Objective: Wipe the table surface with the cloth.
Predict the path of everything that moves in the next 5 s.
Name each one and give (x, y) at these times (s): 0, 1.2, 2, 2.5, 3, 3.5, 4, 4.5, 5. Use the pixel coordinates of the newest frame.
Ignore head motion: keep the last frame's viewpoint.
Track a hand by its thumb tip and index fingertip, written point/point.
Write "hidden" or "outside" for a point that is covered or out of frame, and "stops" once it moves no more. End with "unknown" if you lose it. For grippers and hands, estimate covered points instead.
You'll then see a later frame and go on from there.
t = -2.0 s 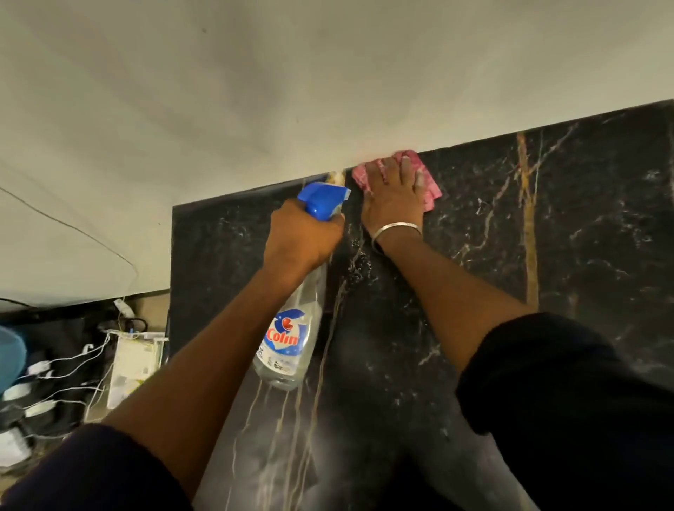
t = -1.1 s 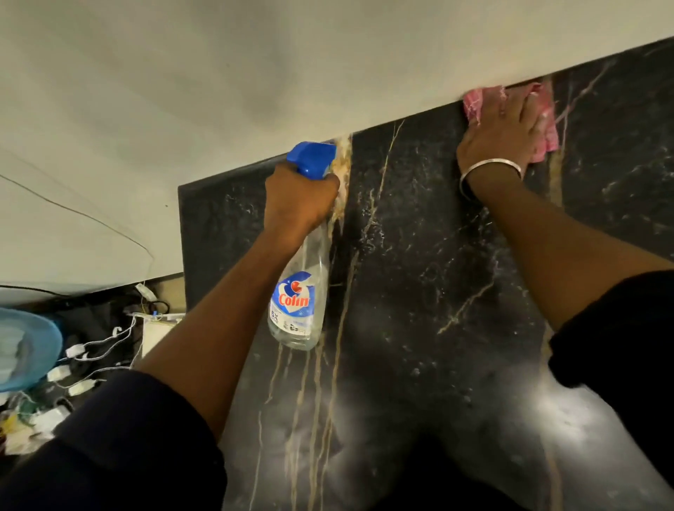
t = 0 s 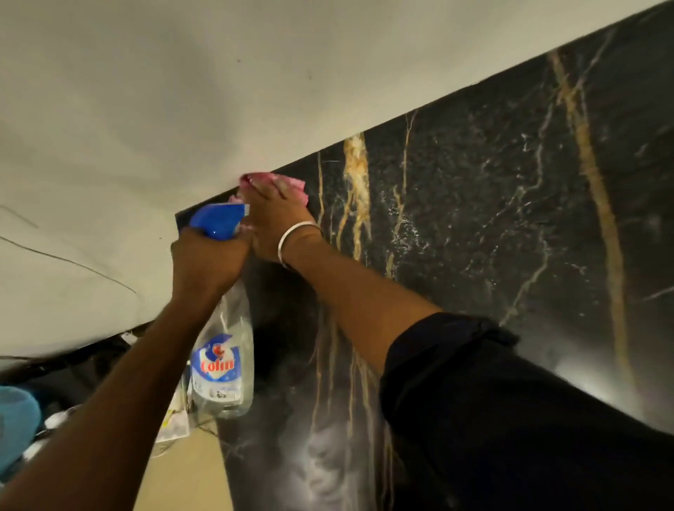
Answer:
clear Colin spray bottle with blue nozzle: (222, 318) (377, 238) (173, 371) (157, 474) (164, 496) outside outside outside outside
pink checked cloth: (272, 194) (654, 46) (254, 202) (207, 259) (221, 320) (197, 244) (243, 452) (215, 321) (232, 445)
left hand: (245, 225)/(231, 220) (396, 140)/(378, 145) (159, 277)/(143, 281) (144, 380)/(135, 386) (156, 400)/(151, 402) (166, 424)/(148, 438) outside (181, 510)/outside outside
right hand: (243, 229)/(238, 199) (609, 55)/(635, 21) (232, 229)/(228, 198) (198, 288)/(191, 262) (222, 348)/(198, 328) (193, 270)/(178, 246) (230, 495)/(217, 454) (209, 347)/(195, 323) (228, 483)/(208, 453)

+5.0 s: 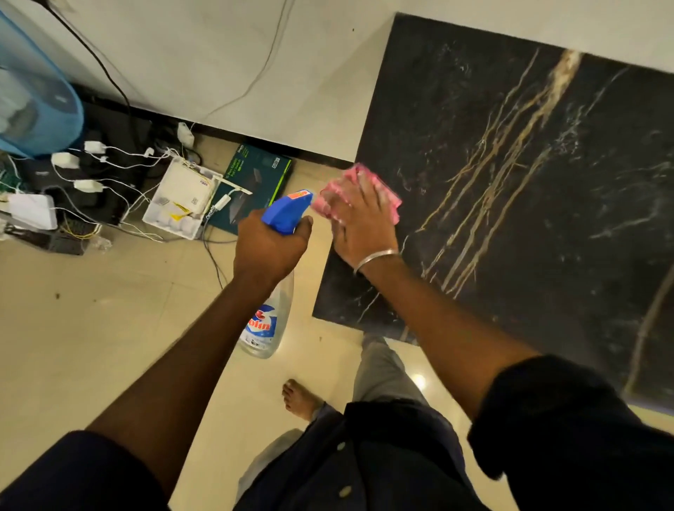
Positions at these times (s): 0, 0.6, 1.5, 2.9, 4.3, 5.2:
clear Colin spray bottle with blue nozzle: (274, 284) (273, 295) (305, 262) (307, 420) (492, 432) (552, 400)
pink checked cloth: (357, 196) (358, 212) (392, 87) (451, 326) (528, 320) outside
left hand: (307, 216)/(286, 219) (301, 224)/(287, 232) (324, 189)/(308, 198) (348, 352)/(326, 350) (553, 374)/(509, 345) (616, 340)/(581, 322)
right hand: (337, 220)/(331, 192) (340, 236)/(332, 208) (375, 105)/(370, 81) (422, 325)/(443, 297) (496, 344)/(495, 316) outside

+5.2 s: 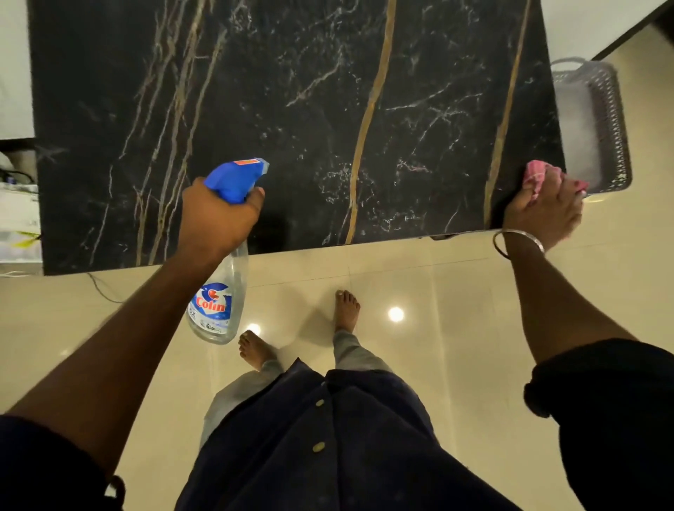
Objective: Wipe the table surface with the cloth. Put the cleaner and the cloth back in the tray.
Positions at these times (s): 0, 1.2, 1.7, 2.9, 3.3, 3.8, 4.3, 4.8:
clear Colin spray bottle with blue nozzle: (225, 259) (70, 309) (254, 269) (80, 143) (86, 100) (158, 16) (238, 1) outside
pink checked cloth: (552, 185) (167, 221) (432, 185) (182, 112) (288, 148) (303, 56) (350, 59) (493, 41)
left hand: (252, 185)/(236, 181) (79, 230)/(66, 232) (280, 190)/(268, 189) (74, 43)/(67, 47) outside outside outside outside
right hand: (534, 185)/(552, 176) (150, 259)/(133, 233) (414, 201)/(414, 174) (152, 150)/(148, 122) (283, 181)/(262, 153) (321, 24)/(312, 35) (347, 57)/(353, 35) (495, 37)/(520, 4)

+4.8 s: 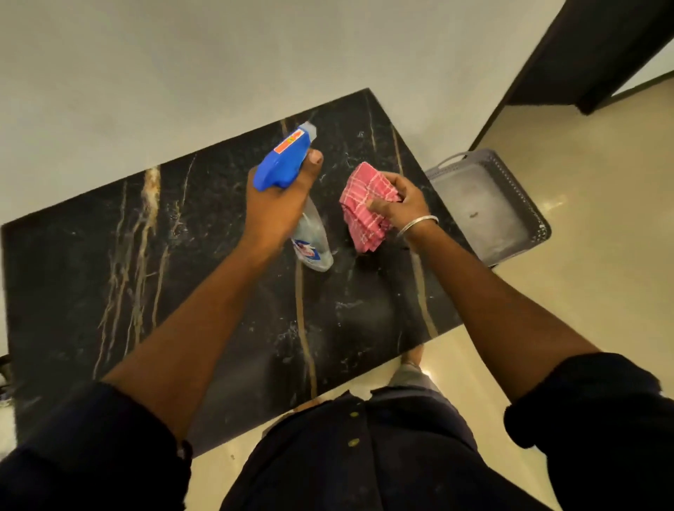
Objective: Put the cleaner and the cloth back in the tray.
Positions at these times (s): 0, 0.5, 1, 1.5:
clear Colin spray bottle with blue nozzle: (299, 205) (510, 128) (511, 165) (496, 187)
pink checked cloth: (369, 205) (510, 172) (500, 216) (496, 222)
left hand: (315, 153)/(308, 167) (562, 77)/(512, 103) (532, 154)/(509, 159) (513, 183)/(503, 175)
right hand: (369, 204)/(377, 178) (512, 173)/(521, 159) (502, 217)/(508, 208) (505, 222)/(510, 211)

